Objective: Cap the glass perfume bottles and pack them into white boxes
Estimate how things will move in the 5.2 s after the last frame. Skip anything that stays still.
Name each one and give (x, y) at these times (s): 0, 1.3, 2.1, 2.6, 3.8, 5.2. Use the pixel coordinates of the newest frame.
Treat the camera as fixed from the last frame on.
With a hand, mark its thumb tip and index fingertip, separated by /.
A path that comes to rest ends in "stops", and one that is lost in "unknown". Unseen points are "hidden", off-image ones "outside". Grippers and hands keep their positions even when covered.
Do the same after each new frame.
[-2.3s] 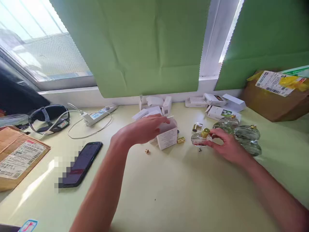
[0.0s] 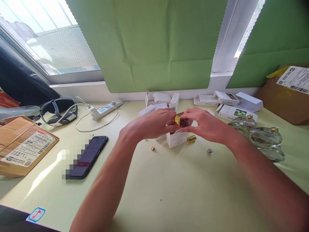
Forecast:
left hand: (179, 127)/(171, 130) (176, 128)/(178, 132) (175, 130)/(183, 123) (174, 130)/(181, 125) (177, 132)/(178, 128) (178, 130)/(180, 129)
right hand: (179, 130)/(175, 126) (187, 125)/(179, 123) (184, 125)/(175, 123) (185, 121)/(177, 123) (185, 126)/(176, 122) (184, 126)/(178, 129)

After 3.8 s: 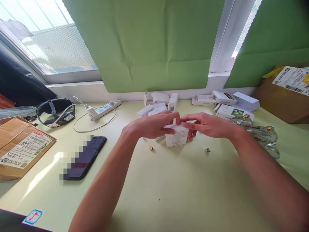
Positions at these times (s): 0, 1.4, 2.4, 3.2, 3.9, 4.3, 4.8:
white box with printed text: (177, 136) (176, 136) (176, 136) (176, 135) (176, 134) (142, 81) (130, 106)
left hand: (175, 131)/(176, 128) (176, 129)/(178, 129) (175, 129)/(176, 130) (174, 130)/(175, 128) (175, 130)/(180, 121) (133, 73)/(139, 62) (124, 99)/(128, 95)
right hand: (183, 126)/(174, 122) (182, 126)/(176, 129) (181, 125)/(176, 125) (180, 126)/(176, 125) (201, 104)/(200, 104) (206, 103)/(205, 103) (252, 97)/(250, 96)

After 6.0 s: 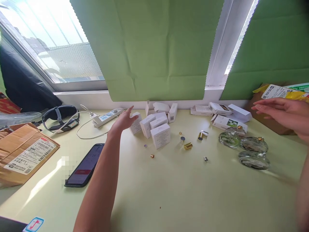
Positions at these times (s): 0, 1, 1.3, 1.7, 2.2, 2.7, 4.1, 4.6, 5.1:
white box with flower picture: (229, 123) (223, 121) (222, 97) (188, 147) (200, 150) (200, 152) stops
left hand: (138, 115)/(133, 107) (154, 104)/(157, 93) (159, 98)/(160, 86) (185, 143)/(181, 128) (183, 146)/(184, 140) (179, 148)/(183, 139) (182, 150)/(184, 146) (182, 151)/(184, 148) (181, 150)/(185, 140)
right hand: (254, 107)/(254, 106) (214, 111)/(214, 107) (210, 111)/(220, 79) (186, 158)/(187, 135) (206, 144)/(210, 130) (206, 148)/(206, 133) stops

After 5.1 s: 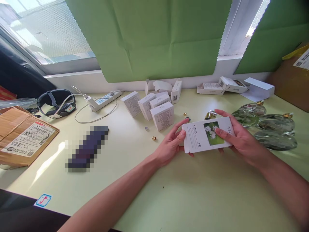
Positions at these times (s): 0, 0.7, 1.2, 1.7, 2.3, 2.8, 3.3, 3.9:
white box with flower picture: (208, 134) (211, 127) (210, 128) (210, 127) (208, 129) (207, 137) (198, 145) (201, 142)
left hand: (185, 131)/(189, 120) (189, 133)/(185, 115) (187, 132)/(185, 116) (186, 133)/(184, 116) (187, 135)/(184, 116) (186, 134)/(180, 116) (193, 146)/(195, 131) (199, 163)/(206, 135)
right hand: (215, 129)/(215, 111) (219, 123)/(222, 108) (216, 125)/(222, 107) (216, 124)/(220, 109) (216, 126)/(217, 110) (213, 135)/(212, 114) (248, 114)/(253, 104) (262, 113)/(278, 99)

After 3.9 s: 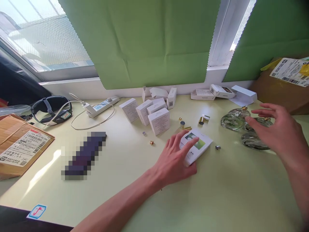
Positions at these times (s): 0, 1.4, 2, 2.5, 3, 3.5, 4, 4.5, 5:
white box with flower picture: (195, 146) (182, 108) stops
oval glass perfume bottle with silver neck: (233, 122) (232, 121) (201, 134) (194, 138) (192, 143) stops
small silver spray cap: (218, 148) (217, 152) (192, 141) (185, 133) (185, 133) (184, 133) (198, 148) (201, 141) (208, 132)
left hand: (193, 165)/(199, 139) (223, 155)/(222, 151) (196, 144)/(195, 138) (185, 135)/(185, 130) (186, 137)/(189, 134) (182, 136)/(184, 132) (194, 153)/(202, 143) (188, 146)/(187, 131) (187, 144)/(184, 128)
right hand: (246, 118)/(257, 106) (234, 123)/(236, 113) (203, 134)/(207, 117) (197, 142)/(193, 132) (194, 148)/(189, 134) (203, 142)/(198, 131) (201, 152)/(197, 139) (203, 147)/(198, 137) (209, 136)/(203, 128)

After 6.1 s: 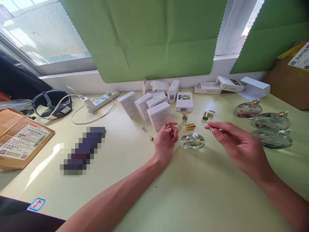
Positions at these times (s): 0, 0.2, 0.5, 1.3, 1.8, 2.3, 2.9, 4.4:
oval glass perfume bottle with silver neck: (193, 141) (193, 141) (193, 141) (196, 145) (196, 146) (196, 145) (198, 147) (194, 141)
small silver spray cap: (211, 130) (210, 130) (207, 132) (202, 140) (201, 140) (199, 138) hidden hidden
left hand: (172, 130)/(176, 126) (177, 133)/(177, 127) (183, 138)/(181, 128) (203, 152)/(200, 133) (204, 153)/(199, 133) (203, 151)/(199, 133) (193, 144)/(205, 137) (198, 144)/(198, 135)
right hand: (214, 132)/(208, 127) (213, 132)/(208, 129) (211, 135)/(206, 130) (205, 140)/(200, 134) (206, 143)/(200, 135) (208, 141)/(202, 136) (200, 149)/(196, 133) (203, 145)/(196, 134)

